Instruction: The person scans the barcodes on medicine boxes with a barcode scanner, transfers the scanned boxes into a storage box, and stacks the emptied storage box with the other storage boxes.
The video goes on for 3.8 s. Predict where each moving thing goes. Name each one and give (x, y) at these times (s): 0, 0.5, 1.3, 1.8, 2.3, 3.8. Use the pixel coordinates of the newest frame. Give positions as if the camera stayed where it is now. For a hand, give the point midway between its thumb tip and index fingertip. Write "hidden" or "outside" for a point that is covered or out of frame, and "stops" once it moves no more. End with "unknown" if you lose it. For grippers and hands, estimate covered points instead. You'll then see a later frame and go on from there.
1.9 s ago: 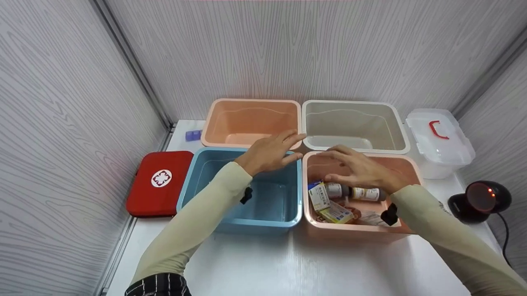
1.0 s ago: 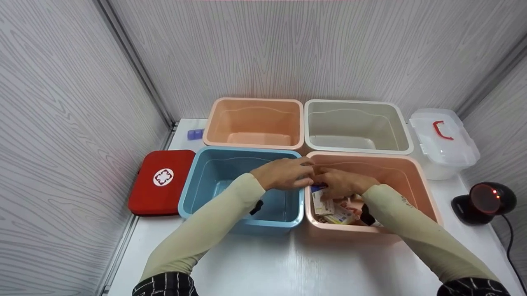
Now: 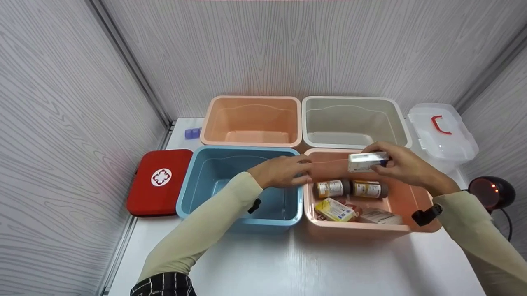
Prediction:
white and blue medicine box: (367, 161) (394, 157) (451, 162) (452, 184) (455, 197) (374, 100)
right hand: (362, 158) (388, 154) (453, 151) (452, 175) (456, 187) (375, 91)

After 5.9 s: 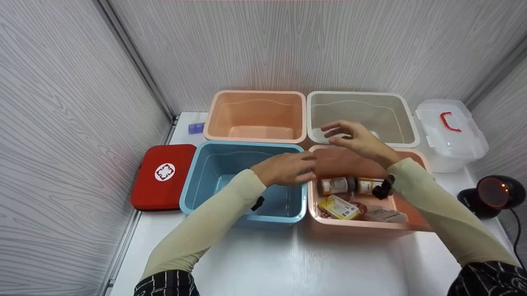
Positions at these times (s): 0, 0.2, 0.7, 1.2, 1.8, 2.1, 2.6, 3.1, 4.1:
brown medicine bottle with white and orange label: (336, 185) (336, 185) (336, 185) (334, 187) (344, 170) (357, 158) (386, 149) (424, 145) (471, 187)
right hand: (321, 132) (330, 153) (331, 181) (328, 182) (344, 167) (355, 154) (382, 146) (423, 146) (471, 182)

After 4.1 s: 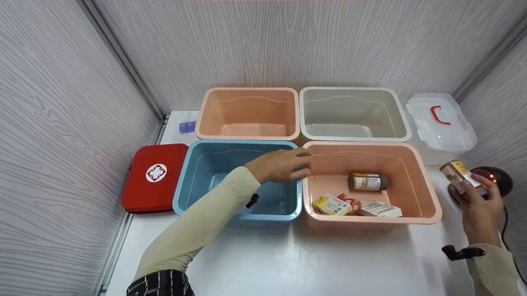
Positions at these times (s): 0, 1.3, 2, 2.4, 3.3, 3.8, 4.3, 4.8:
brown medicine bottle with white and orange label: (462, 178) (468, 192) (467, 193) (463, 198) (440, 111) (379, 108) (355, 120) (334, 123)
right hand: (461, 174) (464, 189) (467, 189) (470, 192) (438, 110) (376, 102) (351, 109) (346, 105)

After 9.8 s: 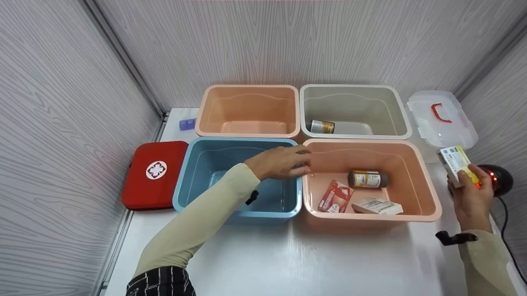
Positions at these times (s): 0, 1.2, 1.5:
yellow and white medicine box: (459, 166) (462, 115) (437, 96)
right hand: (458, 164) (464, 114) (439, 96)

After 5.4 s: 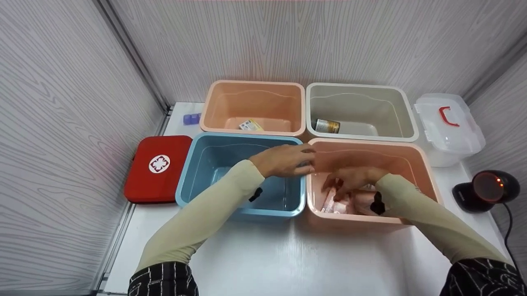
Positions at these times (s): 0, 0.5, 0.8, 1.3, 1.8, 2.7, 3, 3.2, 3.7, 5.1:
red medicine box: (336, 200) (335, 179) (347, 159) (365, 143) (394, 141) (464, 163) (462, 174) (461, 176) (458, 182) (349, 97)
right hand: (326, 190) (336, 172) (348, 154) (366, 141) (395, 132) (470, 154) (468, 166) (466, 167) (462, 173) (351, 87)

